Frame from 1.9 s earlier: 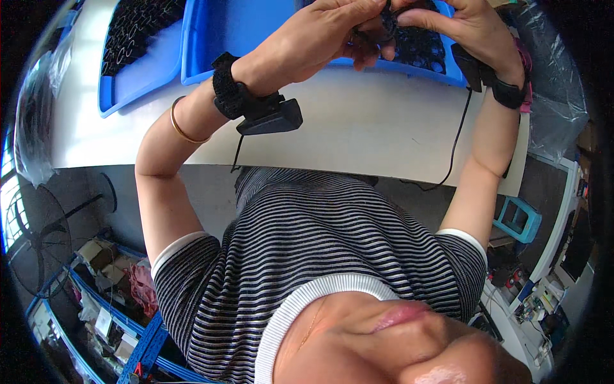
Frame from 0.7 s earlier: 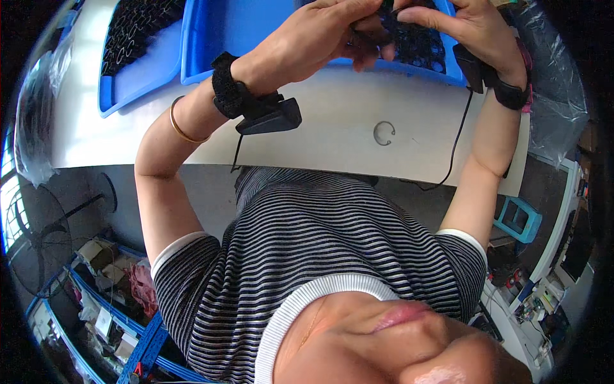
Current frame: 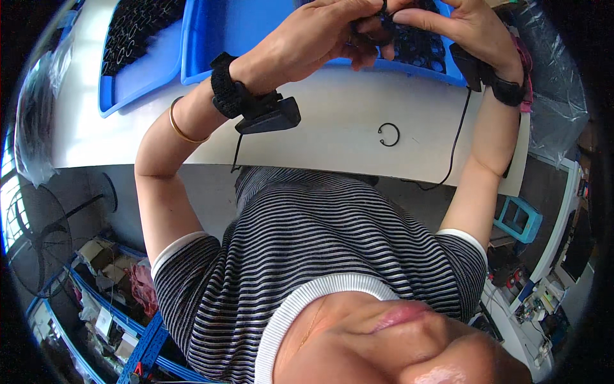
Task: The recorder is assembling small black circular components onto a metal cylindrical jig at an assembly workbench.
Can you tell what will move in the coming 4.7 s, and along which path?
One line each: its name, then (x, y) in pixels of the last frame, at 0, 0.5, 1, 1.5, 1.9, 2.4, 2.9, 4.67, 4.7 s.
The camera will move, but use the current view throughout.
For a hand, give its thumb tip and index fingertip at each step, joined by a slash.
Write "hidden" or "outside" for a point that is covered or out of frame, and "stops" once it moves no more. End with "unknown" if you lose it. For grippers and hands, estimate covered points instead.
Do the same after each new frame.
black snap ring: (389, 134) (389, 134) (389, 134) (389, 134) (389, 134) (389, 134) (389, 134) (401, 53) (405, 56)
bunch of black snap rings: (374, 26) (373, 28) (371, 24) (380, 18) (384, 18) (388, 14) hidden (363, 39) (367, 39)
left hand: outside/(362, 28) outside/(367, 30) (357, 0)/(366, 30) (362, 0)/(383, 24) outside/(386, 23) (374, 12)/(383, 28) (366, 20)/(367, 32) (364, 46)/(365, 27) (367, 48)/(366, 28)
right hand: (400, 19)/(399, 10) (397, 19)/(394, 7) (402, 18)/(401, 7) (402, 22)/(406, 13) (406, 21)/(408, 10) (402, 6)/(402, 2) (405, 16)/(405, 5) (392, 51)/(387, 41) (393, 51)/(388, 41)

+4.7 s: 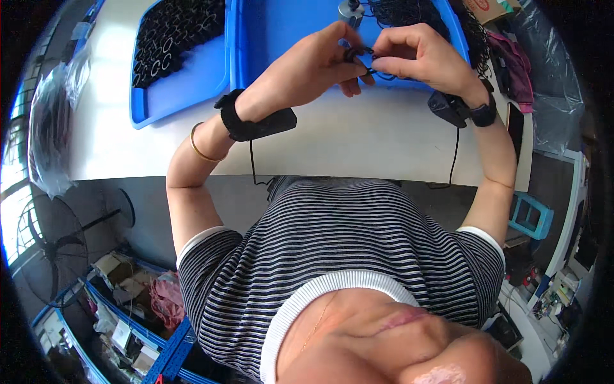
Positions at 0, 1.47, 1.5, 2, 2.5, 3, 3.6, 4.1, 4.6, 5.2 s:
black snap ring: hidden (403, 47) (403, 49) (385, 28) (365, 5) (359, 8) (358, 9) (357, 8) hidden hidden
left hand: (359, 67)/(358, 51) (383, 47)/(391, 52) (383, 48)/(391, 51) (375, 46)/(385, 4) (363, 19)/outside (358, 20)/outside (354, 21)/outside (352, 22)/outside (344, 20)/outside (341, 16)/outside
right hand: (380, 67)/(377, 60) (420, 52)/(415, 35) (421, 54)/(417, 38) (407, 37)/(407, 13) (440, 11)/outside (438, 19)/(432, 10) (442, 23)/(432, 14) (441, 20)/(434, 11) outside (417, 65)/(402, 41)

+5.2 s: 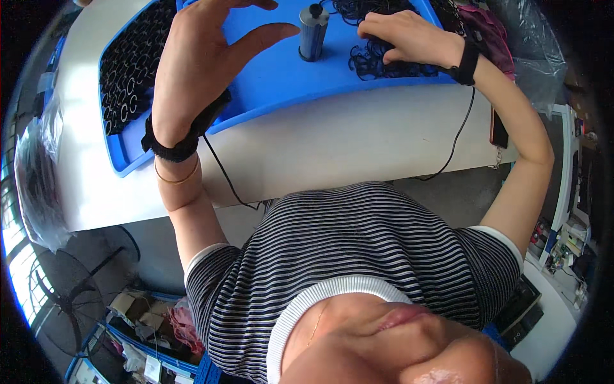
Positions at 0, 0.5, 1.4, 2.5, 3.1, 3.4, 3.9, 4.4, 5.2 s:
black snap ring: hidden hidden (343, 14) (322, 13) (297, 12) (294, 13) (294, 14) hidden hidden
left hand: (293, 33)/outside (286, 33)/outside (320, 24)/(320, 12) (323, 32)/outside (303, 22)/outside (299, 20)/outside (299, 24)/outside (294, 21)/outside (311, 22)/outside
right hand: (386, 55)/(365, 33) (388, 43)/(383, 28) (357, 16)/(361, 11) outside/(340, 3) outside outside (349, 1)/(352, 2) outside outside/(350, 9)

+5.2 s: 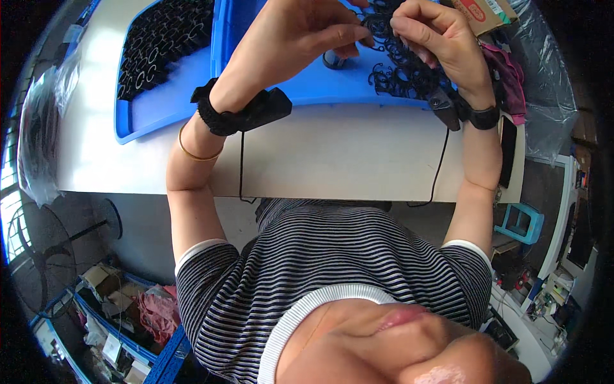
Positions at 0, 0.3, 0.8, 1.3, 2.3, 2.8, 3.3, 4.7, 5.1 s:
black snap ring: (380, 31) (374, 27) (343, 17) (341, 24) hidden hidden hidden hidden hidden
black snap ring: hidden hidden hidden hidden hidden hidden hidden (381, 48) (372, 35)
small bunch of black snap rings: hidden hidden hidden hidden hidden (393, 50) (383, 42) (398, 51) (395, 52)
left hand: (360, 33)/(357, 5) (367, 48)/(376, 5) (342, 27)/outside (338, 35)/outside (325, 35)/(339, 8) (381, 66)/(380, 35) (365, 39)/(365, 36) (362, 38)/(364, 33) (365, 50)/(382, 15)
right hand: (393, 21)/(396, 31) (395, 16)/(394, 29) (411, 3)/(411, 6) (393, 61)/(399, 53) (392, 68)/(398, 56) (398, 53)/(396, 46) (391, 22)/(384, 18) (397, 30)/(396, 35) (389, 29)/(388, 34)

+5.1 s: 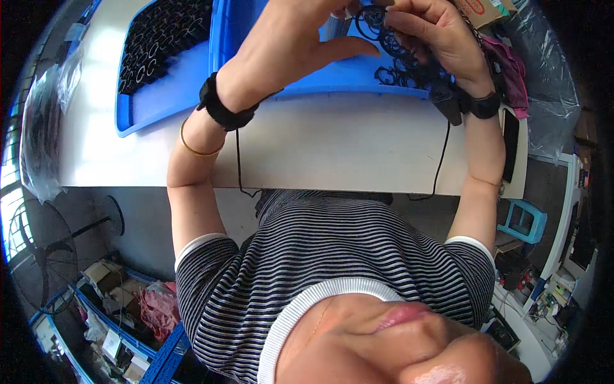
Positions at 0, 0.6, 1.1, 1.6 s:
black snap ring: (371, 23) (341, 10) (338, 14) hidden
small bunch of black snap rings: (395, 40) (417, 32) (411, 31) (377, 27)
left hand: (364, 37)/(379, 2) (344, 18)/outside (342, 24)/outside (358, 28)/outside
right hand: (389, 18)/(388, 23) (404, 7)/(400, 13) (399, 12)/(393, 15) (391, 19)/(382, 6)

